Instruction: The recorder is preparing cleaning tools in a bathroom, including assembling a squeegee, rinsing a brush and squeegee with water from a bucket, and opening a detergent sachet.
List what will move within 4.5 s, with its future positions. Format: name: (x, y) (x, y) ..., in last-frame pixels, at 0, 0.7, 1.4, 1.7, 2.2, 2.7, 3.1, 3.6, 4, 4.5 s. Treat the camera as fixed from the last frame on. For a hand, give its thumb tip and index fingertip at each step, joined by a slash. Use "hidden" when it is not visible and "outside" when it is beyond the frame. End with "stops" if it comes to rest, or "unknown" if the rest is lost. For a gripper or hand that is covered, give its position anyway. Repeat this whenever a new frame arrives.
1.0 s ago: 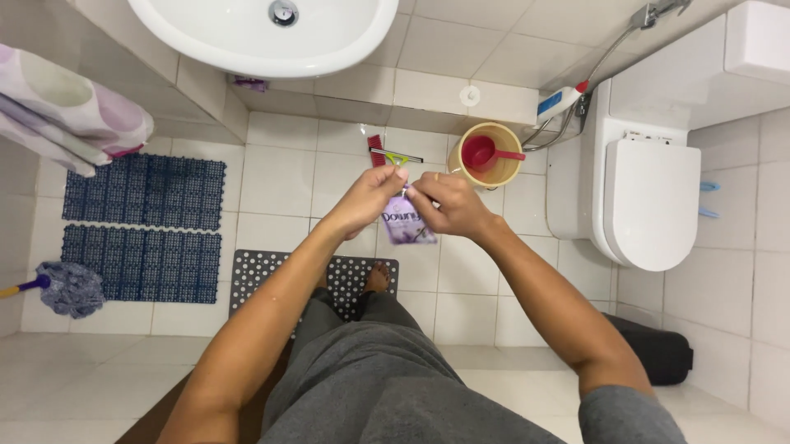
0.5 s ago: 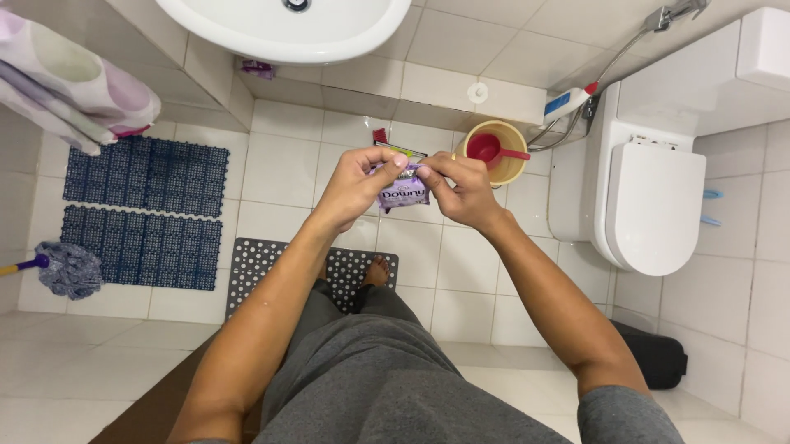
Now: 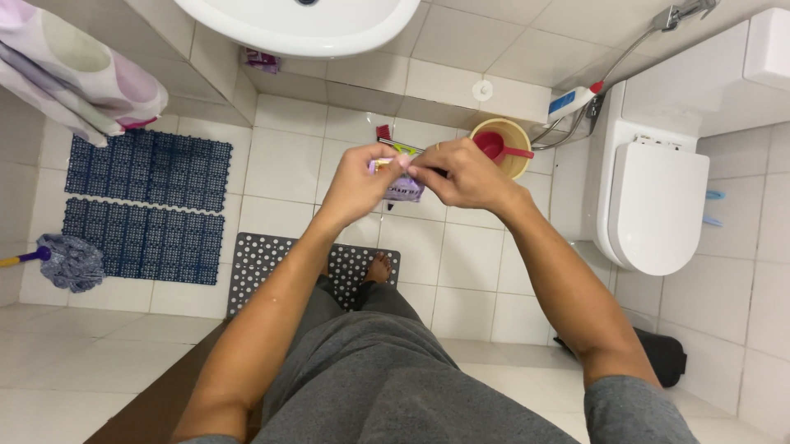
purple Downy sachet: (401, 181) (370, 175) (357, 163) (357, 157) (341, 140) (350, 151) (366, 161) (368, 153) (377, 150) (385, 148)
left hand: (406, 163)/(402, 170) (376, 142)/(378, 153) (359, 129)/(366, 149) (371, 145)/(370, 160) (347, 127)/(347, 125) (350, 132)/(353, 131) (377, 154)/(381, 155) (372, 148)/(375, 142) (379, 149)/(381, 141) (380, 149)/(387, 137)
right hand: (412, 174)/(414, 172) (379, 164)/(388, 168) (376, 143)/(380, 146) (373, 138)/(376, 144) (359, 120)/(362, 132) (374, 122)/(376, 129) (377, 138)/(379, 137) (392, 130)/(393, 126) (406, 124)/(406, 121) (416, 114)/(415, 114)

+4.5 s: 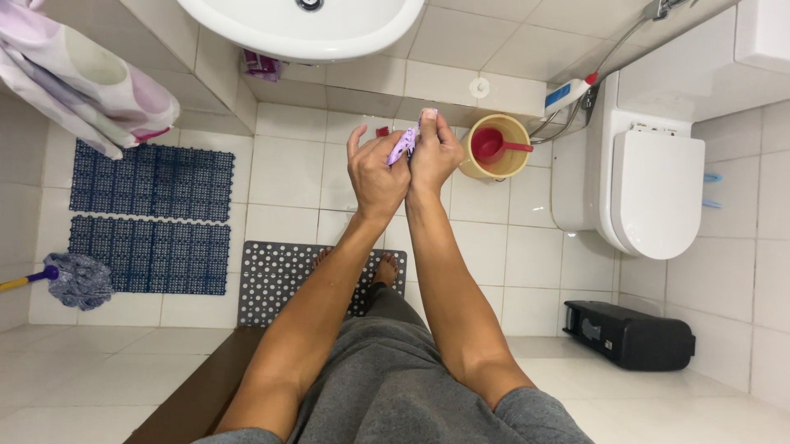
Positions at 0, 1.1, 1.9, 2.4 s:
purple Downy sachet: (402, 146) (375, 133) (347, 74) (387, 67)
small purple sachet corner piece: hidden (435, 96) (345, 4) (400, 22)
left hand: (400, 145)/(406, 134) (378, 122)/(377, 128) (347, 60)/(353, 74) (385, 47)/(391, 66)
right hand: (430, 111)/(427, 111) (436, 99)/(441, 101) (355, 9)/(357, 10) (408, 32)/(409, 29)

